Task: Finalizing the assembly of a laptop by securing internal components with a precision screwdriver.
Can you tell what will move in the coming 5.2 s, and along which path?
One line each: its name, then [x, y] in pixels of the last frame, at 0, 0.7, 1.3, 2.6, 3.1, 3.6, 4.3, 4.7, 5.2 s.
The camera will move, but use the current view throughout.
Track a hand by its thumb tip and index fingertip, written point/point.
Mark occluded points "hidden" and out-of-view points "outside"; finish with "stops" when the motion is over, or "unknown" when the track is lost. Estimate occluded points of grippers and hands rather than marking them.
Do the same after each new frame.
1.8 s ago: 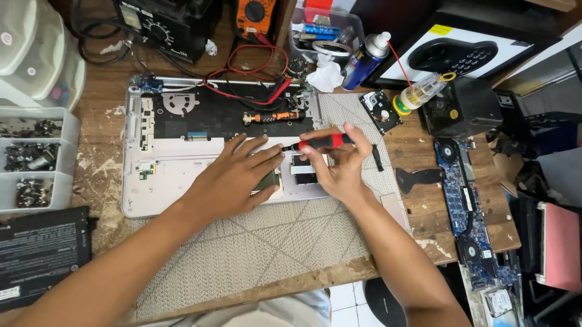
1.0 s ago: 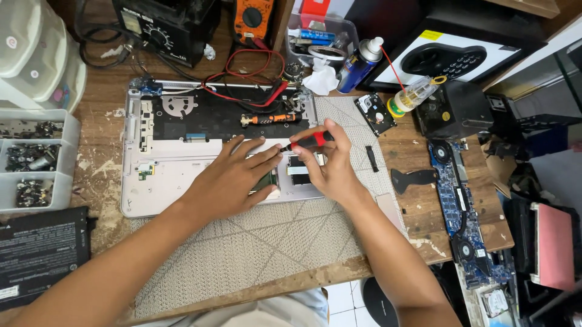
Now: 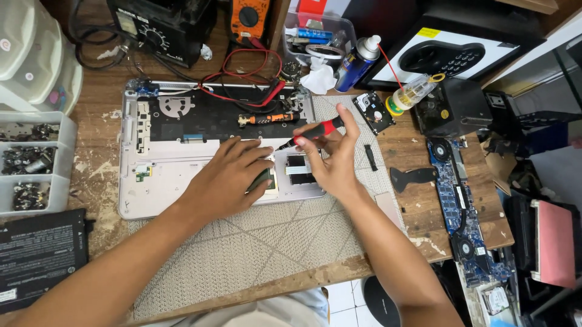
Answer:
red and black precision screwdriver: [311, 134] [310, 154] [310, 153] [297, 172] [289, 179] [290, 178] [283, 171] [277, 173] [258, 181]
left hand: [268, 183]/[271, 168] [268, 209]/[271, 172] [270, 201]/[270, 168] [263, 203]/[266, 198] [264, 204]/[268, 196] [260, 209]/[266, 201] [233, 200]/[238, 200] [232, 201]/[235, 200] [229, 204]/[234, 202]
right hand: [301, 140]/[340, 104] [295, 167]/[328, 129] [297, 165]/[331, 127] [293, 188]/[307, 157] [282, 195]/[290, 166] [291, 191]/[295, 166] [271, 186]/[301, 153] [266, 186]/[294, 155] [256, 192]/[264, 163]

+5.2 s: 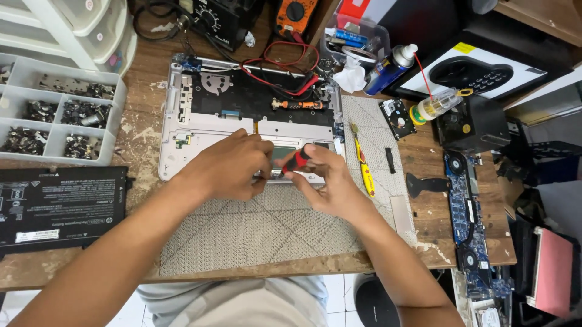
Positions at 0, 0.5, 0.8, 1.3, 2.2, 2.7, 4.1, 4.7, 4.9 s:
red and black precision screwdriver: [295, 163] [296, 162] [312, 156] [280, 157] [274, 158] [326, 145] [365, 139] stops
left hand: [260, 183]/[264, 182] [251, 177]/[263, 176] [242, 171]/[247, 170] [245, 171]/[243, 174] [241, 170]/[247, 172] [253, 177]/[255, 178] [333, 161]/[345, 150] [324, 156]/[346, 152] [318, 152]/[345, 147]
right hand: [288, 174]/[305, 145] [287, 174]/[310, 143] [299, 166]/[343, 135] [271, 171]/[306, 138] [265, 171]/[296, 138] [302, 151]/[361, 121] [377, 145]/[384, 135] [365, 150]/[360, 134] [353, 152]/[344, 141]

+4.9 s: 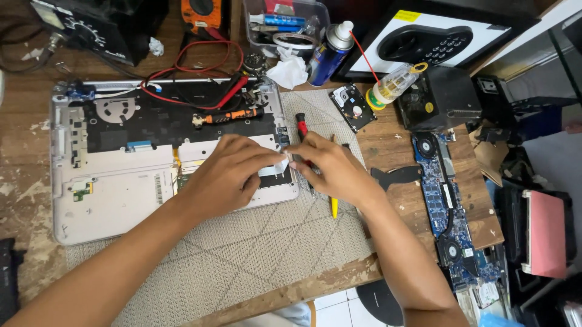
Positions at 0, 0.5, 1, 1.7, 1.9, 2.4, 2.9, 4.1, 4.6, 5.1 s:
red and black precision screwdriver: [305, 145] [305, 150] [309, 141] [327, 150] [326, 151] [323, 153] [322, 157] [313, 170] [316, 170] [319, 162]
left hand: [254, 172]/[283, 161] [246, 166]/[253, 169] [242, 167]/[256, 158] [259, 192]/[286, 189] [253, 194]/[285, 191] [255, 191]/[288, 193] [268, 188]/[282, 179] [271, 189]/[280, 184] stops
right hand: [295, 164]/[284, 152] [301, 157]/[302, 122] [311, 144]/[334, 91] [320, 153]/[344, 116] [320, 155]/[343, 120] [316, 156]/[339, 118] [311, 161]/[335, 129] [301, 180]/[312, 147] [311, 179]/[320, 146] [311, 176]/[317, 136]

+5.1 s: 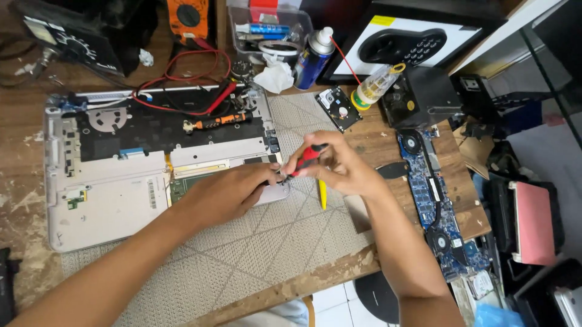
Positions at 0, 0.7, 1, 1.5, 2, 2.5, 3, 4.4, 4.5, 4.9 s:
left hand: [260, 189]/[269, 187] [260, 190]/[265, 192] [259, 191]/[266, 194] [300, 177]/[310, 136] [326, 172]/[327, 154] [321, 170]/[325, 151] [325, 175]/[336, 160] [322, 173]/[327, 142] [315, 166]/[325, 142] [317, 164]/[320, 142]
right hand: [299, 175]/[301, 136] [291, 175]/[303, 130] [292, 178]/[285, 142] [302, 167]/[287, 161] [291, 181]/[289, 157] [296, 190]/[295, 172] [307, 184]/[303, 172] [292, 177]/[296, 167] [299, 173]/[302, 169] [293, 173]/[293, 156]

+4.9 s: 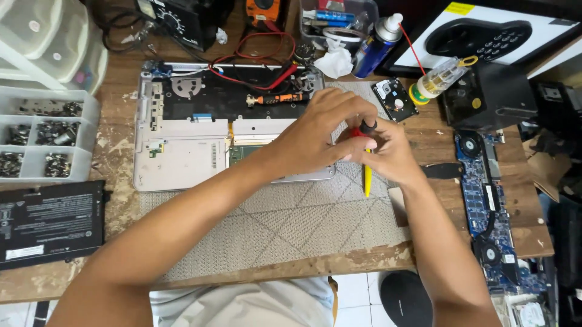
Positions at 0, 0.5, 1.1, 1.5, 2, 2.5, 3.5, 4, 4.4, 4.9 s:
right hand: [342, 156]/[345, 139] [344, 160]/[347, 146] [346, 163]/[352, 140] [349, 153]/[344, 153] [348, 155]/[343, 153] [343, 154]/[340, 156] [347, 156]/[347, 146] [342, 157]/[347, 144] [345, 162]/[345, 150] [345, 162]/[345, 150]

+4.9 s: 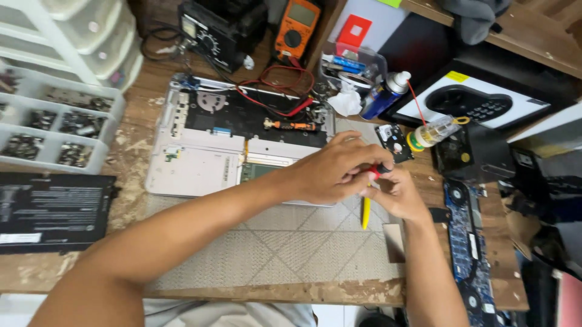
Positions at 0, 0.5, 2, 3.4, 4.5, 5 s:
left hand: [372, 178]/[393, 166] [374, 180]/[391, 166] [374, 187]/[389, 169] [375, 189]/[394, 172] [365, 164]/[381, 161] [365, 160]/[382, 162]
right hand: [353, 193]/[354, 182] [352, 190]/[354, 182] [484, 224]/[497, 222] unknown

